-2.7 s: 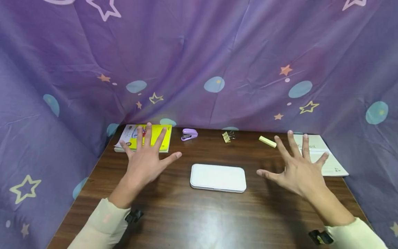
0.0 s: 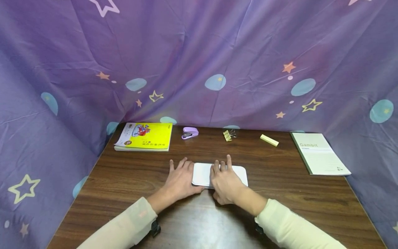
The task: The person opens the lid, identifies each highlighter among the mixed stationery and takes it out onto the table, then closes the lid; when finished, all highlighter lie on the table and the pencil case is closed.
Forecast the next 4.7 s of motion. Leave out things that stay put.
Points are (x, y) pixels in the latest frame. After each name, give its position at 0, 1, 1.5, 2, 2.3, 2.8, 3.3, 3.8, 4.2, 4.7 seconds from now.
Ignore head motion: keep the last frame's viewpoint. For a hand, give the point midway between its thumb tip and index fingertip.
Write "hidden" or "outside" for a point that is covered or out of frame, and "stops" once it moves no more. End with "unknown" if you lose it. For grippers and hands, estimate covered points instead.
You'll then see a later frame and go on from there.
right hand: (219, 178) (221, 178) (223, 180) (223, 169) (225, 160) (228, 146) (224, 165) (224, 166) (224, 167) (219, 169)

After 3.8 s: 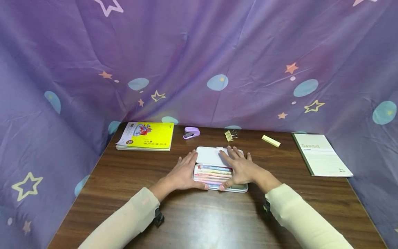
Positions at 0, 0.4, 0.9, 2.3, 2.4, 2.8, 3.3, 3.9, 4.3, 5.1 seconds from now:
yellow-green highlighter: (217, 171) (217, 171) (217, 171) (217, 171) (217, 171) (216, 170) (216, 171) (216, 168) (218, 167) (251, 166)
right hand: (225, 167) (225, 167) (221, 170) (222, 172) (222, 171) (222, 171) (222, 172) (220, 169) (225, 167) (256, 166)

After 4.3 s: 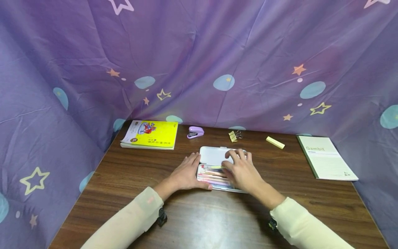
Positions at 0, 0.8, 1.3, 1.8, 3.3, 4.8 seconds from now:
yellow-green highlighter: (221, 167) (255, 167) (272, 170) stops
right hand: (228, 167) (259, 167) (274, 170) (274, 170) (235, 170) (231, 167)

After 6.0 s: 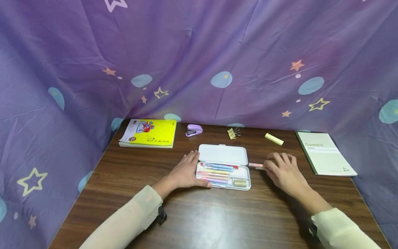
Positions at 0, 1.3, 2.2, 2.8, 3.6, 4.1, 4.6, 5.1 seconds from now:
peach-pink highlighter: (264, 167) (271, 171) (271, 169) (271, 168) stops
right hand: (269, 166) (276, 170) (277, 169) (277, 167) (265, 165) (239, 167) (222, 166) (221, 166)

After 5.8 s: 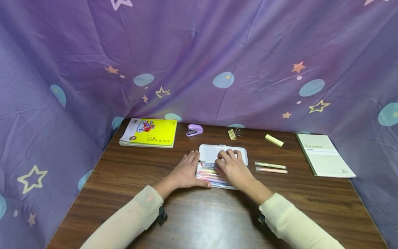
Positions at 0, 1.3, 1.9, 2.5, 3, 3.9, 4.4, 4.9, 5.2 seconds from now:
periwinkle-blue highlighter: (217, 166) (272, 170) (273, 173) stops
right hand: (221, 165) (274, 167) (276, 172) (276, 171) (272, 168) (238, 169) (236, 168) (227, 166) (220, 166)

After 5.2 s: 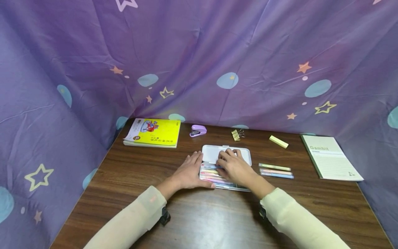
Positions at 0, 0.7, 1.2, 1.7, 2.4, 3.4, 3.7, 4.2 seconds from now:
light blue highlighter: (219, 166) (221, 165) (238, 164) (261, 169) (276, 177) (276, 178) (276, 178) (267, 177)
right hand: (223, 167) (225, 163) (242, 163) (262, 168) (280, 176) (281, 175) (281, 176) (266, 173)

